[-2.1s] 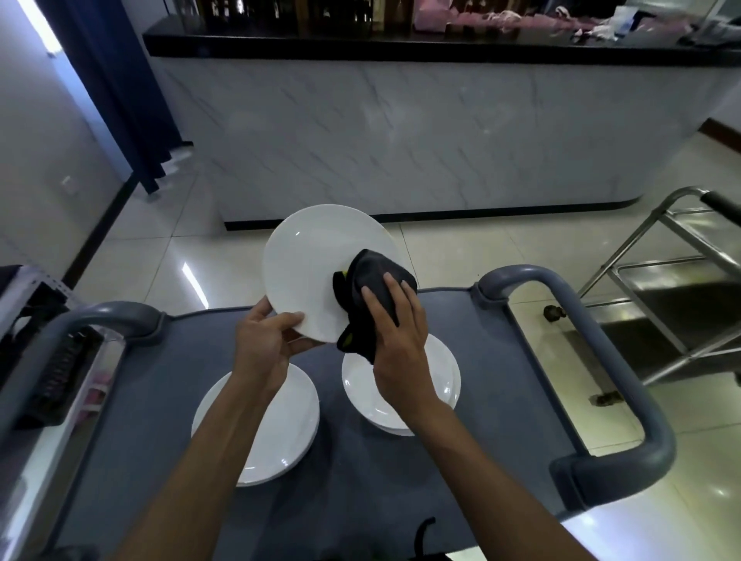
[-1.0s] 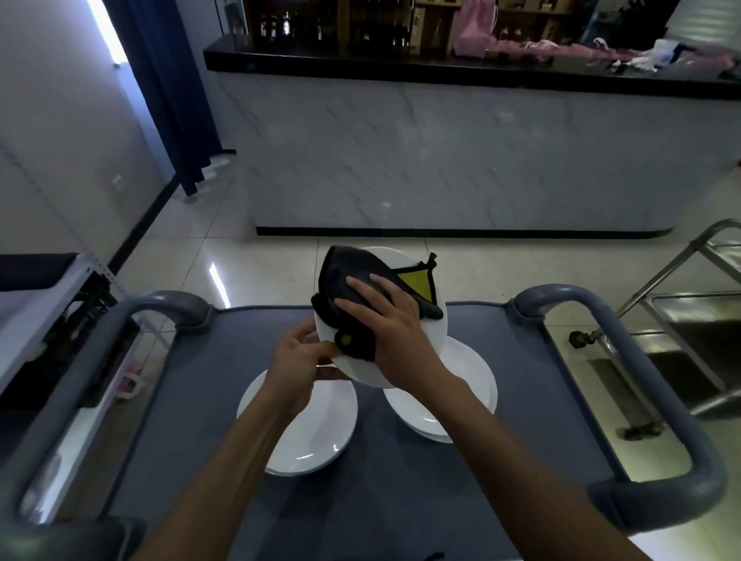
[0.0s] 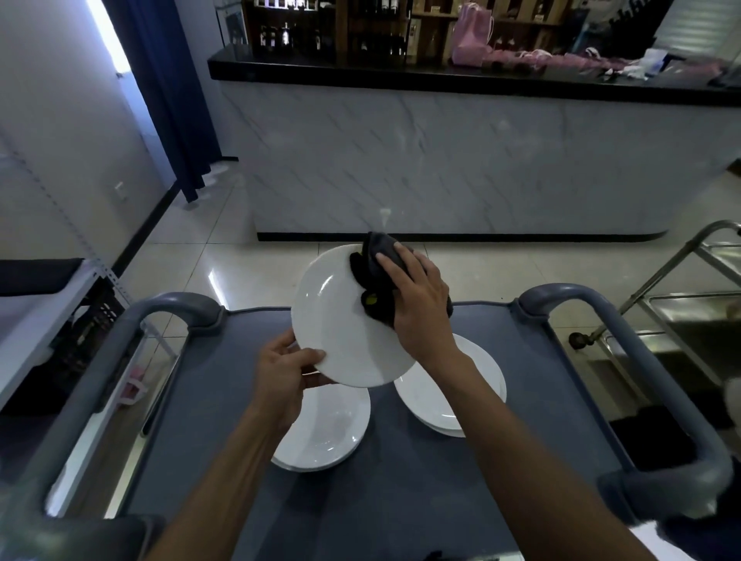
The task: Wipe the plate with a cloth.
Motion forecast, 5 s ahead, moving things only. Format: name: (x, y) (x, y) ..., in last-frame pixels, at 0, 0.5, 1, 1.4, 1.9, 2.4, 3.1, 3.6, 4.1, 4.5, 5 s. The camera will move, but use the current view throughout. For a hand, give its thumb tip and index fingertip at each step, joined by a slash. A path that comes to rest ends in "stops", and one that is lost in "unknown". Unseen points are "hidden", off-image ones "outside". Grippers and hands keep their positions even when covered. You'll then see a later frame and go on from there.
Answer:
black and yellow cloth: (388, 280) (391, 314) (382, 339) (430, 311) (443, 289) (447, 279) (491, 287) (514, 285) (534, 286) (544, 298) (517, 333)
white round plate: (357, 315) (349, 295) (365, 291) (388, 299) (411, 314) (423, 306) (463, 310) (478, 304) (476, 302) (483, 310) (470, 313)
left hand: (322, 357)/(326, 332) (328, 344)/(324, 315) (340, 337)/(337, 307) (349, 341)/(353, 312) (367, 341)/(378, 313) (380, 332)/(391, 300) (417, 327)/(426, 294) (412, 300)/(433, 311) (421, 306)/(444, 339) (442, 310)/(456, 337) (416, 315)/(427, 312)
right hand: (397, 293)/(383, 253) (401, 329)/(408, 290) (383, 375)/(380, 323) (442, 333)/(434, 292) (452, 301)/(442, 264) (459, 291)/(462, 242) (500, 289)/(501, 246) (524, 290)/(531, 257) (544, 282)/(539, 265) (543, 296)/(550, 282) (518, 341)/(513, 319)

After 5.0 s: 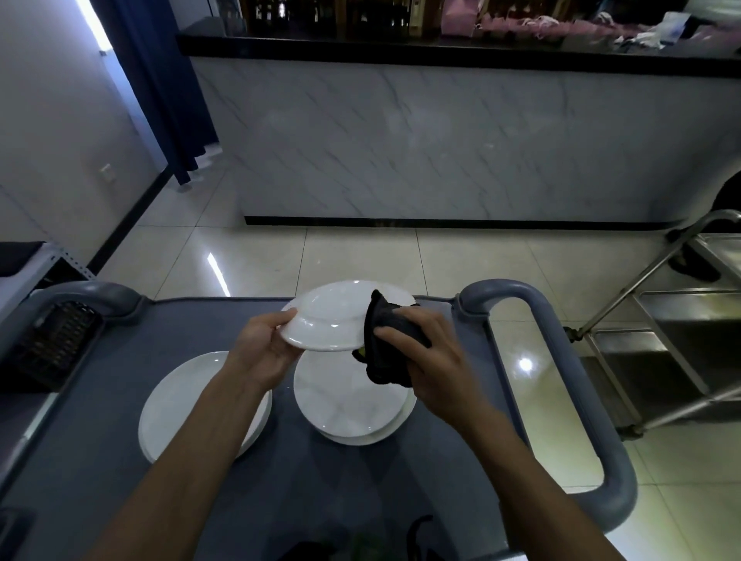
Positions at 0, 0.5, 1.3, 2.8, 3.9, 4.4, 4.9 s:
black and yellow cloth: (389, 339) (359, 328) (373, 298) (399, 283) (410, 297) (390, 323) (403, 321)
white round plate: (350, 315) (341, 298) (377, 325) (391, 323) (367, 309) (361, 296) (366, 294)
left hand: (298, 314)/(313, 311) (311, 300)/(313, 289) (356, 308)/(356, 293) (363, 312)/(364, 297) (324, 311)/(327, 295) (326, 305)/(322, 291) (324, 304)/(325, 288)
right hand: (394, 348)/(383, 324) (377, 333)/(367, 287) (379, 298)/(374, 265) (407, 278)/(397, 254) (405, 283)/(413, 261) (367, 324)/(376, 297) (394, 325)/(405, 295)

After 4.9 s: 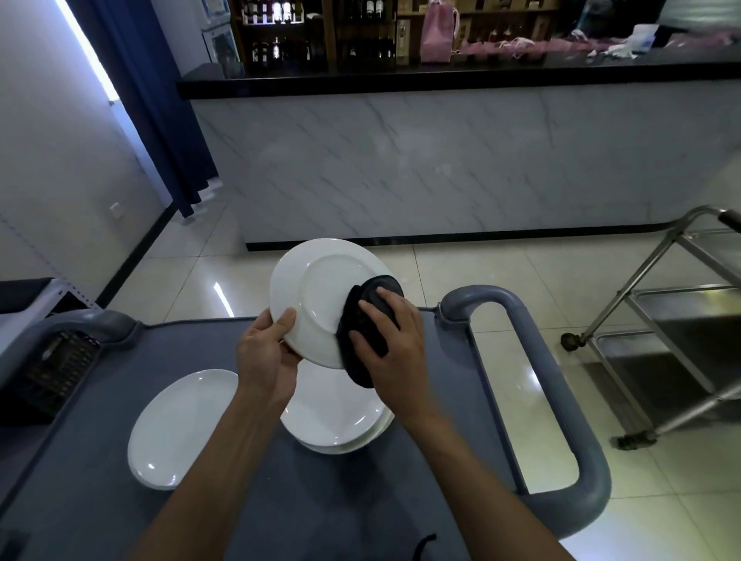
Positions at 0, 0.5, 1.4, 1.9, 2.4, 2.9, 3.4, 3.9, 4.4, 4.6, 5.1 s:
black and yellow cloth: (366, 326) (384, 290) (335, 288) (367, 305) (339, 342) (334, 380) (370, 397) (370, 417) (368, 434) (361, 436) (336, 427)
white round plate: (332, 303) (347, 317) (342, 341) (323, 330) (293, 311) (291, 311) (320, 353) (328, 372) (330, 382) stops
left hand: (291, 314)/(294, 300) (306, 325)/(313, 305) (306, 342)/(315, 321) (276, 341)/(286, 322) (250, 321)/(255, 302) (262, 313)/(259, 313) (302, 376)/(313, 369) (316, 418)/(327, 413) (309, 439)/(323, 427) (302, 440)/(322, 424) (300, 450)/(320, 423)
right hand: (357, 330)/(367, 302) (379, 274)/(384, 253) (324, 278)/(324, 259) (358, 289)/(368, 266) (340, 321)/(347, 301) (336, 360)/(341, 335) (374, 378)/(384, 351) (374, 399)/(386, 375) (370, 412)/(381, 390) (364, 415)/(372, 393) (339, 408)/(346, 385)

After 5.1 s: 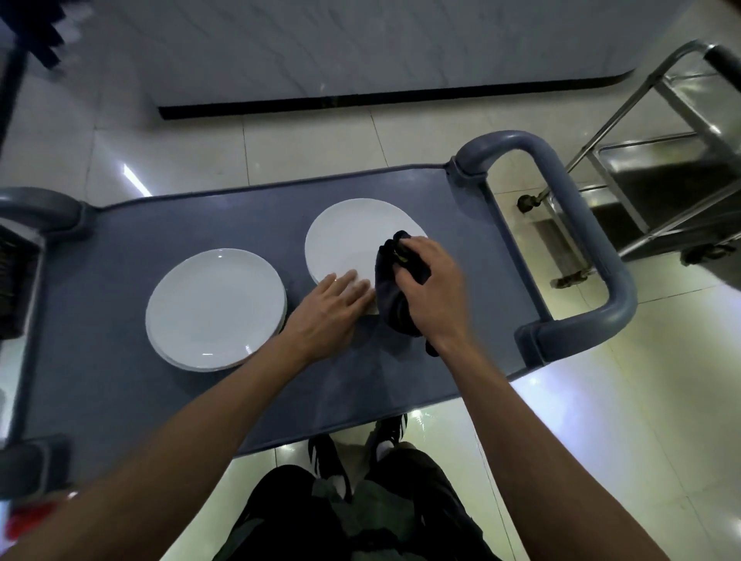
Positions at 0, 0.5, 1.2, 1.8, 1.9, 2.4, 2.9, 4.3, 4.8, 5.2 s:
black and yellow cloth: (398, 286) (305, 281) (195, 297) (202, 305) (203, 304) (197, 307) (213, 309) (318, 168) (358, 194) (400, 143)
white round plate: (215, 308) (215, 308) (215, 308) (219, 306) (220, 305) (217, 310) (215, 317) (284, 186) (332, 157) (361, 163)
left hand: (351, 315)/(365, 287) (250, 320)/(254, 304) (166, 334)/(153, 331) (163, 336)/(160, 328) (162, 336)/(164, 329) (173, 343)/(163, 339) (174, 366)/(169, 341) (254, 237)/(252, 197) (305, 200)/(302, 167) (327, 203)/(332, 169)
right hand: (399, 267)/(402, 243) (304, 268)/(298, 240) (193, 289)/(177, 266) (205, 330)/(195, 291) (215, 335)/(215, 287) (191, 339)/(203, 286) (235, 331)/(219, 298) (331, 201)/(315, 155) (373, 220)/(359, 181) (418, 168)/(406, 127)

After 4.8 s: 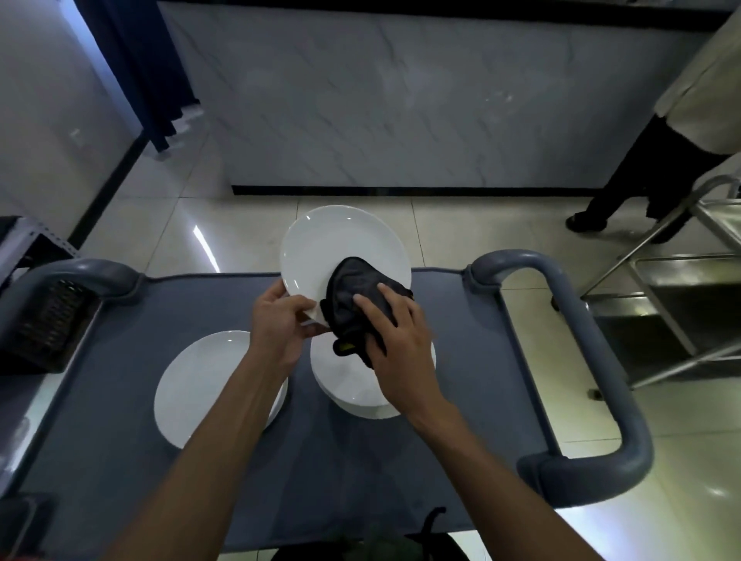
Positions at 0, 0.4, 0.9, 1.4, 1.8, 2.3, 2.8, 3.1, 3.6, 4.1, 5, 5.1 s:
black and yellow cloth: (360, 307) (407, 263) (384, 263) (380, 253) (369, 262) (316, 302) (348, 272) (306, 261) (286, 261) (302, 267) (346, 264) (351, 261)
white round plate: (345, 268) (374, 276) (415, 301) (393, 303) (345, 286) (302, 264) (307, 302) (302, 312) (274, 319) (258, 314) (314, 305) (321, 302)
left hand: (313, 306)/(316, 277) (332, 310)/(341, 281) (362, 321)/(372, 291) (343, 326)/(355, 293) (305, 318)/(315, 290) (272, 299)/(275, 264) (268, 324)/(284, 292) (262, 325)/(279, 294) (232, 325)/(251, 292) (217, 331)/(237, 302) (264, 306)/(280, 293) (261, 289)/(285, 297)
right hand: (371, 331)/(362, 295) (422, 285)/(413, 249) (384, 277)/(372, 240) (389, 262)/(377, 225) (383, 277)/(373, 246) (319, 335)/(311, 298) (363, 281)/(354, 247) (315, 274)/(300, 237) (295, 276)/(283, 237) (308, 281)/(313, 229) (368, 282)/(361, 225) (373, 280)/(366, 224)

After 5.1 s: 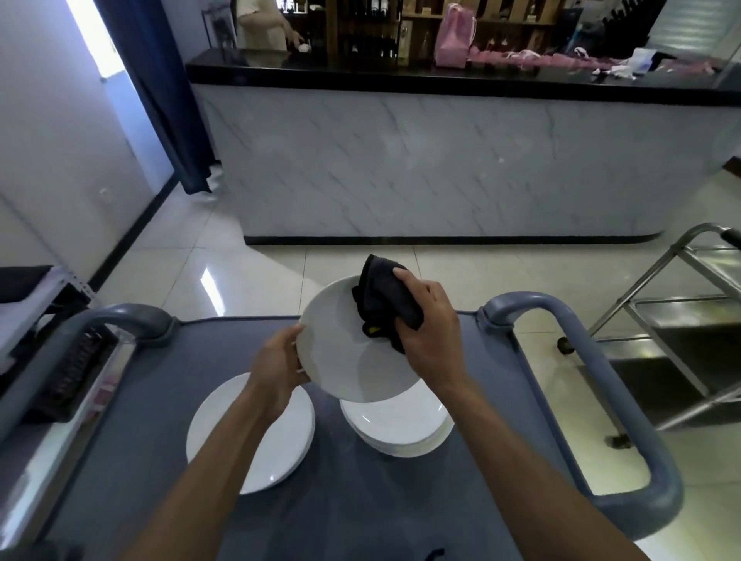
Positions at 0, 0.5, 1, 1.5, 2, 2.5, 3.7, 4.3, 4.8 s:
black and yellow cloth: (386, 301) (407, 310) (415, 335) (425, 371) (393, 376) (417, 359) (413, 338) (424, 335) (417, 346)
white round plate: (361, 338) (393, 343) (395, 363) (386, 358) (383, 352) (396, 359) (428, 389) (411, 375) (371, 332)
left hand: (303, 328)/(321, 335) (341, 328)/(356, 354) (349, 362)/(366, 380) (341, 353)/(340, 345) (360, 362)/(359, 345) (375, 373)/(373, 352) (401, 387)/(394, 359) (374, 385)/(372, 359) (346, 353)/(339, 329)
right hand: (405, 318)/(400, 268) (425, 324)/(424, 289) (428, 343)/(430, 318) (442, 375)/(432, 357) (409, 384)/(396, 344) (427, 366)/(426, 327) (402, 351)/(395, 316) (426, 324)/(422, 299) (427, 338)/(426, 312)

